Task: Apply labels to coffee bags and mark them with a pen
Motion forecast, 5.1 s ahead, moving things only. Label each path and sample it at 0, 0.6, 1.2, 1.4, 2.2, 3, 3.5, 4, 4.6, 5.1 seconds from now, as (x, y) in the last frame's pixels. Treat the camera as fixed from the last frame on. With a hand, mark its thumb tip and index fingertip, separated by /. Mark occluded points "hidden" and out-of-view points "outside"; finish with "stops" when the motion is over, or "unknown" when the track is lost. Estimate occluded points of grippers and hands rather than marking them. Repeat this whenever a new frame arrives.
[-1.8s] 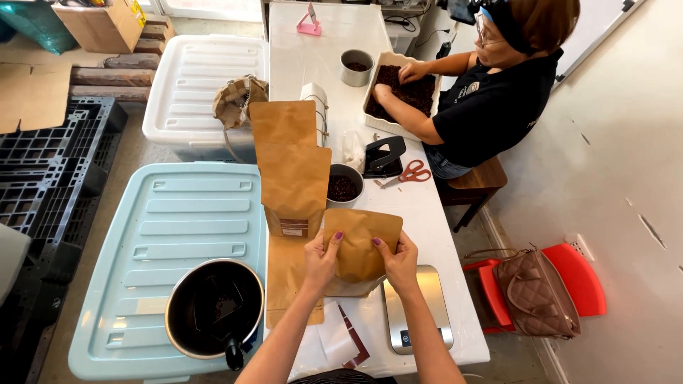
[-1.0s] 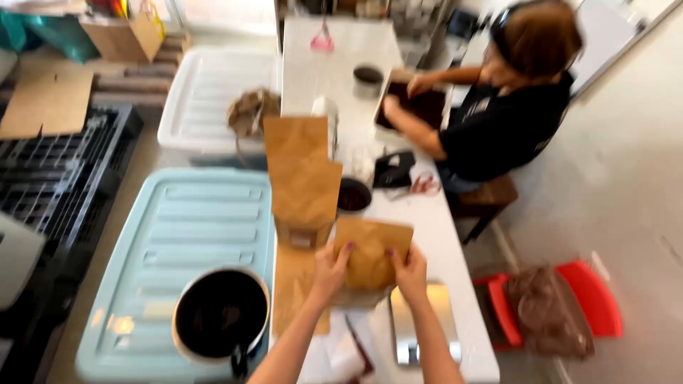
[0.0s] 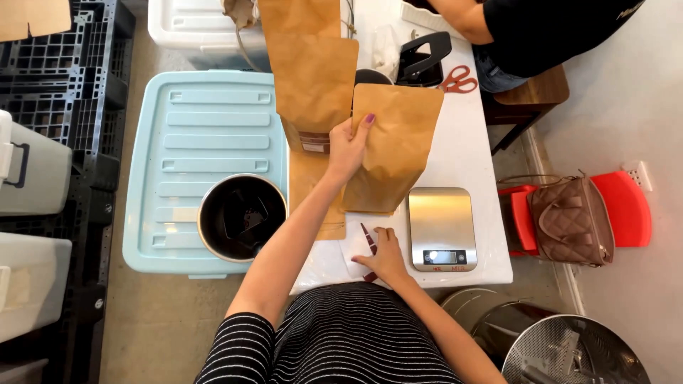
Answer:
kraft paper coffee bag: (391, 147) (390, 165) stops
maroon coffee label: (371, 252) (384, 257) (383, 258) (382, 259) (414, 255) (406, 270) (394, 270) (397, 275) (407, 259) (423, 283)
curled white backing paper: (356, 247) (356, 247) (356, 247) (362, 249) (375, 253) hidden hidden hidden hidden hidden
left hand: (368, 119)/(371, 132) (371, 154)/(365, 135) (340, 227)/(341, 221) (334, 248)/(342, 239) (355, 247)/(354, 248) (381, 232)/(385, 221) (375, 224)/(375, 215) (382, 233)/(387, 223) (384, 234)/(392, 230) (393, 235)/(399, 228)
right hand: (354, 259)/(375, 230) (390, 251)/(384, 251) (378, 259)/(386, 241) (380, 259)/(385, 242) (414, 253)/(420, 233) (403, 245)/(410, 230) (401, 234)/(408, 221) (391, 232)/(390, 220) (394, 231)/(395, 218) (399, 232)/(397, 226)

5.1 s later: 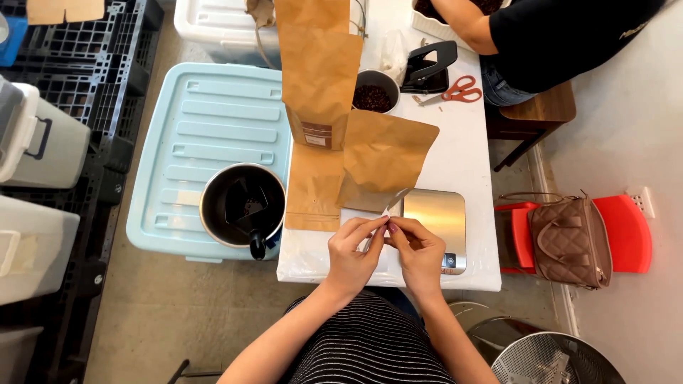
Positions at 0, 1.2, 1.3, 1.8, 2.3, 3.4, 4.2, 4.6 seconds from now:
maroon coffee label: (379, 227) (410, 240) (413, 240) (418, 238) (395, 236) (368, 237) stops
left hand: (382, 226)/(388, 219) (416, 241)/(425, 234) (419, 241)/(429, 235) (423, 240)/(432, 232) (401, 236)/(409, 230) (373, 237)/(379, 234) (374, 243)/(377, 244) (374, 246)/(378, 249)
right hand: (389, 226)/(388, 220) (417, 233)/(413, 229) (420, 234)/(415, 230) (421, 232)/(417, 229) (403, 230)/(400, 227) (381, 232)/(377, 229) (382, 238)/(380, 233) (381, 240)/(379, 235)

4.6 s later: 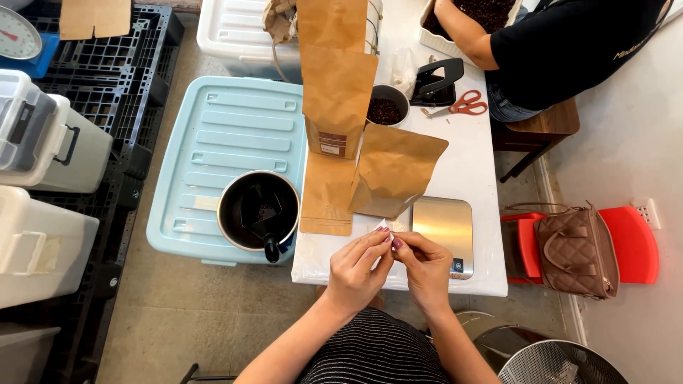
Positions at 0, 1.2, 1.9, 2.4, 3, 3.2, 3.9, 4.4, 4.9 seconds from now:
maroon coffee label: (385, 234) (389, 235) (390, 234) (391, 233) (394, 234) (395, 234) (396, 234) (389, 239) (383, 271)
white label backing paper: hidden hidden hidden hidden hidden hidden hidden (382, 235) (363, 250)
left hand: (390, 242)/(394, 244) (393, 243)/(395, 245) (396, 242)/(398, 246) (396, 242)/(398, 246) (398, 247)/(397, 247) (398, 247)/(397, 246) (393, 245)/(394, 237) (369, 228)/(375, 232) (379, 241)/(382, 242)
right hand: (395, 239)/(393, 234) (398, 240)/(395, 237) (400, 241)/(396, 239) (399, 240)/(396, 237) (402, 242)/(396, 243) (402, 242)/(396, 244) (398, 239)/(398, 239) (400, 243)/(399, 243) (396, 263)/(411, 221)

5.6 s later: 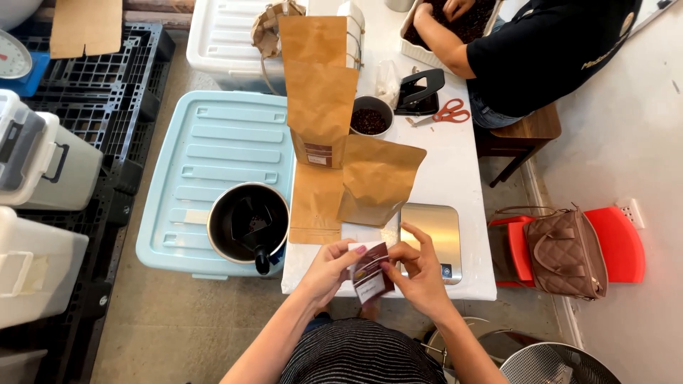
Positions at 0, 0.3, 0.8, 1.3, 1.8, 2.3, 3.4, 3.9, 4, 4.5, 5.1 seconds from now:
maroon coffee label: (371, 273) (365, 281) (355, 278) (359, 292) (433, 263) (441, 257) (459, 258) (450, 252) (448, 249) (378, 228) (379, 214)
white label backing paper: (361, 249) (381, 249) (372, 253) (368, 255) (366, 257) (361, 233) stops
left hand: (367, 249)/(369, 252) (365, 248)/(363, 258) (354, 261)/(356, 264) (350, 271)/(354, 274) (337, 255)/(338, 260) (350, 255)/(324, 248) (359, 197)/(344, 201) (369, 169)/(366, 169) (373, 161)/(372, 162) (373, 143)/(368, 151) (371, 136)/(363, 133)
right hand: (381, 267)/(402, 222) (377, 269)/(388, 236) (371, 277)/(368, 259) (371, 283)/(372, 278) (444, 260)/(446, 258) (454, 257)/(455, 255) (472, 258)/(470, 260) (464, 251)/(461, 254) (460, 248)/(459, 247) (391, 225)/(393, 224) (391, 209)/(393, 211)

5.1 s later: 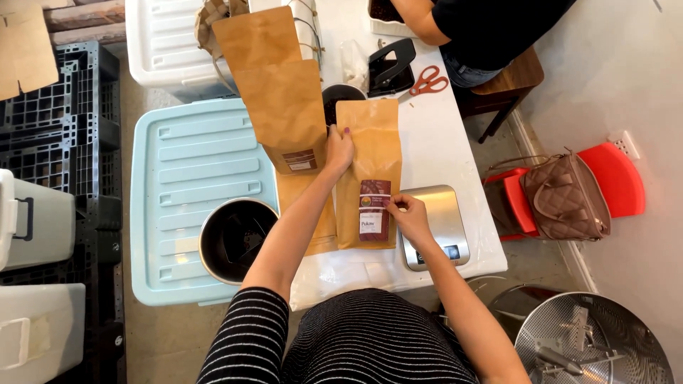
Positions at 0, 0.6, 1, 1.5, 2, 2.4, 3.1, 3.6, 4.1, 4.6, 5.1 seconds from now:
right hand: (384, 202)/(387, 204) (382, 198)/(385, 199) (383, 196)/(384, 197) (383, 195)/(384, 197) (384, 193)/(385, 195) (380, 197)/(386, 197) (376, 177)/(409, 165) (367, 182)/(407, 158) (353, 203)/(403, 164) (360, 174)/(411, 146) (372, 213)/(410, 173)

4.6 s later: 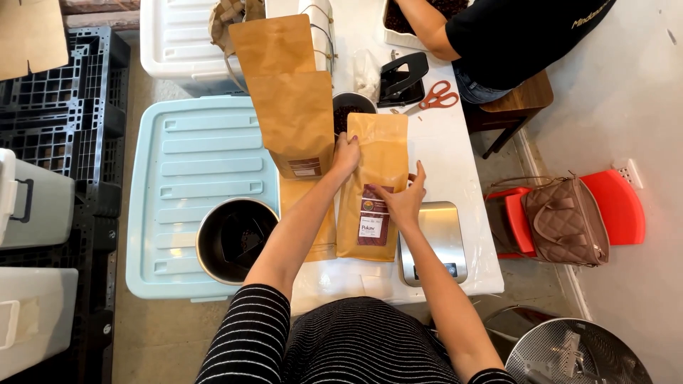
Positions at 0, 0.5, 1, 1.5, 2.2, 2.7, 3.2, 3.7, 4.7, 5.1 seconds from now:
kraft paper coffee bag: (374, 186) (374, 185) (372, 185) (372, 185) (374, 187) (375, 190) (374, 190) (376, 196) (366, 226) (367, 227)
left hand: (357, 137)/(352, 135) (356, 137)/(349, 133) (354, 136)/(347, 132) (356, 138)/(348, 134) (357, 139)/(353, 137) (356, 140)/(355, 143) (356, 140)/(356, 143) (358, 147)/(354, 138) (332, 217)/(336, 225) (349, 216)/(353, 213)
right hand: (367, 187)/(420, 162) (376, 226)/(416, 189) (363, 195)/(412, 155) (354, 241)/(391, 197) (367, 216)/(414, 174) (376, 200)/(410, 167) (379, 191)/(404, 173) (366, 233)/(404, 198) (388, 235)/(400, 211) (393, 219)/(388, 217)

